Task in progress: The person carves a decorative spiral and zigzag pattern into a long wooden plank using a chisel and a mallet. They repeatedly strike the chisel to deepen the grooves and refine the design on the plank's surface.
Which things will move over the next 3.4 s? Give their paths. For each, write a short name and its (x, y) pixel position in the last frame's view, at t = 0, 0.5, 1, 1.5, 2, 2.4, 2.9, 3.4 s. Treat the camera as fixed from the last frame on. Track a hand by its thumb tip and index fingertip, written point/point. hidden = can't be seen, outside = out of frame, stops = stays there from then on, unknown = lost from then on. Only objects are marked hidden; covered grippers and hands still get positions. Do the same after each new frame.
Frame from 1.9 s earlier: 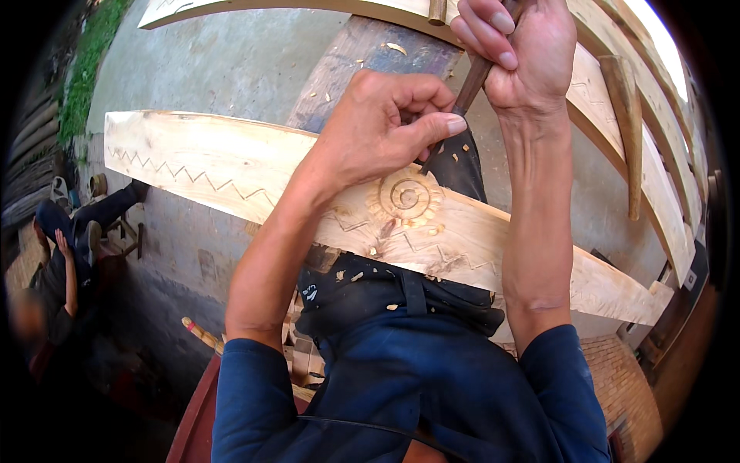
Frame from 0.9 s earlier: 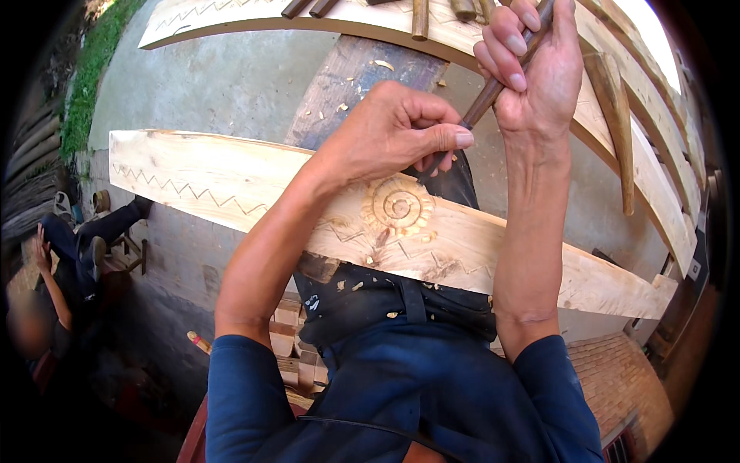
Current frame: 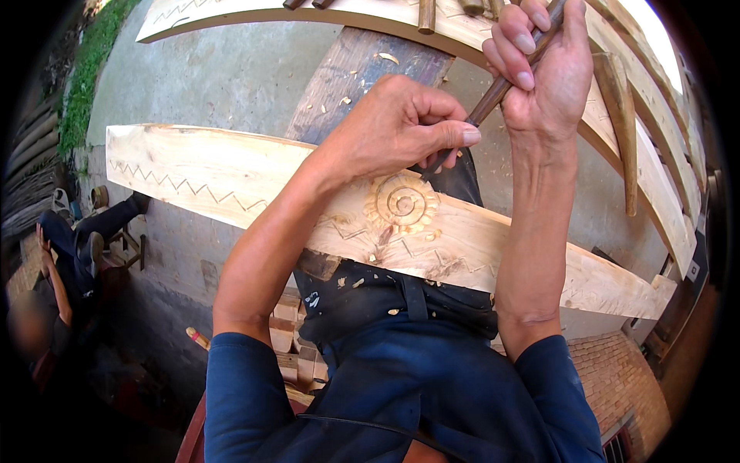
dark wooden-handled carving chisel: (495, 94) (496, 94) (493, 92) (476, 88) (514, 90) (638, 84) outside outside
left hand: (481, 137)/(460, 153) (482, 139)/(462, 154) (482, 132)/(476, 137) (473, 131)/(449, 140) (439, 96)/(435, 107) (474, 319)/(486, 289) (394, 216)/(387, 210) (359, 194)/(352, 184)

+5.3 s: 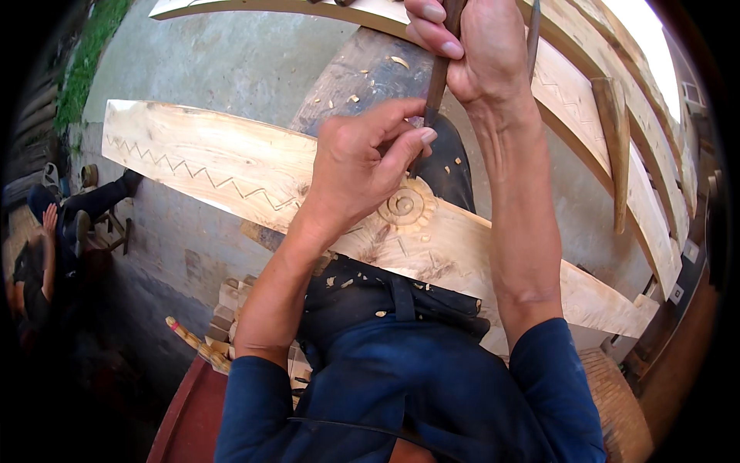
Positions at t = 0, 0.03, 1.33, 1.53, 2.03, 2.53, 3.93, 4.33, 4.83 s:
dark wooden-handled carving chisel: (442, 64) (441, 63) (431, 68) (426, 68) (422, 71) (450, 66) (438, 78) (451, 72) (443, 74)
left hand: (422, 130)/(423, 111) (421, 130)/(422, 111) (417, 130)/(420, 113) (417, 130)/(419, 115) (417, 136)/(414, 128) (420, 142)/(421, 131) stops

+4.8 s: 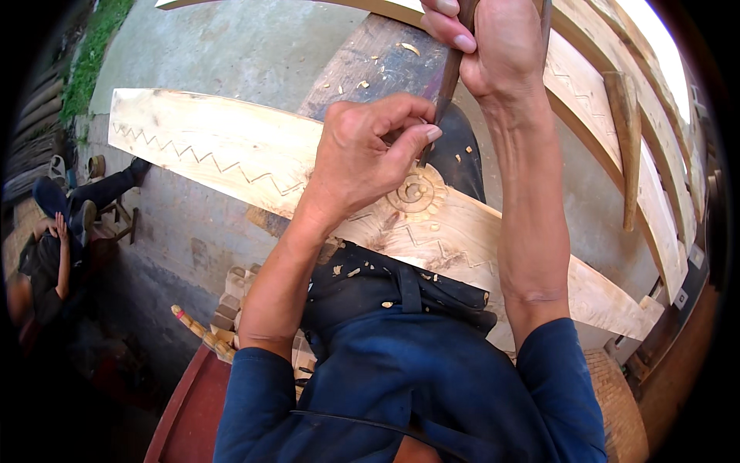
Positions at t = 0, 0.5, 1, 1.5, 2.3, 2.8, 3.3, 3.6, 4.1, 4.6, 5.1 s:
dark wooden-handled carving chisel: (453, 60) (452, 50) (455, 53) (453, 55) (484, 34) (393, 44) (394, 44) (386, 49) (378, 53) (380, 56) (392, 43)
left hand: (430, 126)/(429, 119) (428, 122)/(431, 111) (432, 123)/(430, 114) (427, 122)/(428, 118) (378, 104)/(381, 91) (400, 116)/(401, 89) (400, 114)/(398, 90) (406, 104)/(400, 89) (401, 107)/(394, 110) (400, 113)/(394, 119) (405, 117)/(403, 97)

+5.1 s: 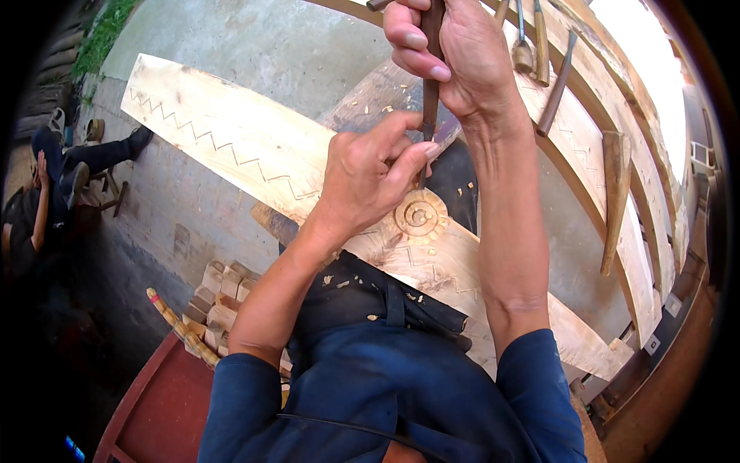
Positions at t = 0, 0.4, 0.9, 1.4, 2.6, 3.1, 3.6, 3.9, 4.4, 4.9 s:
dark wooden-handled carving chisel: (431, 81) (427, 82) (427, 82) (427, 83) (454, 86) (448, 86) (448, 86) (439, 95) (451, 89) (451, 89)
left hand: (424, 148)/(425, 129) (429, 146)/(424, 132) (427, 143)/(422, 131) (428, 144)/(425, 131) (426, 153)/(435, 134) (427, 153)/(432, 137) (426, 144)/(428, 133) (431, 155)/(419, 152) (437, 153)/(430, 142) (433, 151)/(429, 140)
right hand: outside/(415, 6) outside/(408, 6) outside/(408, 3) outside/(406, 4) outside/(458, 7) outside/(449, 8) outside/(444, 10) outside/(432, 23) outside/(451, 9) outside/(449, 11)

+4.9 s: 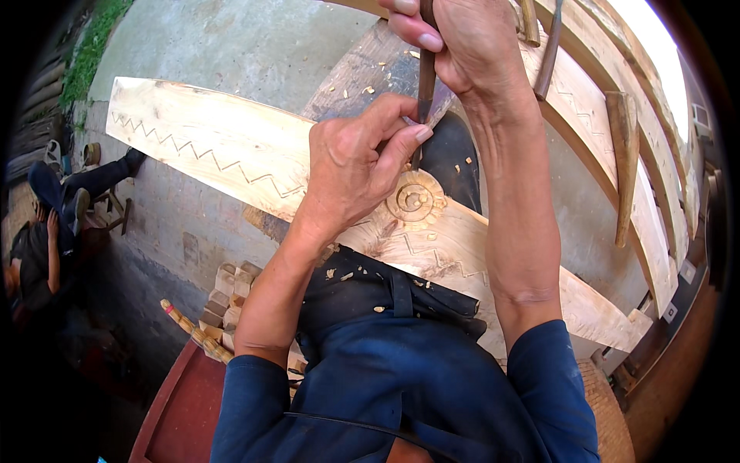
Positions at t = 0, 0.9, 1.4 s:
left hand: (420, 128)/(415, 117) (417, 137)/(406, 133) (417, 135)/(412, 124)

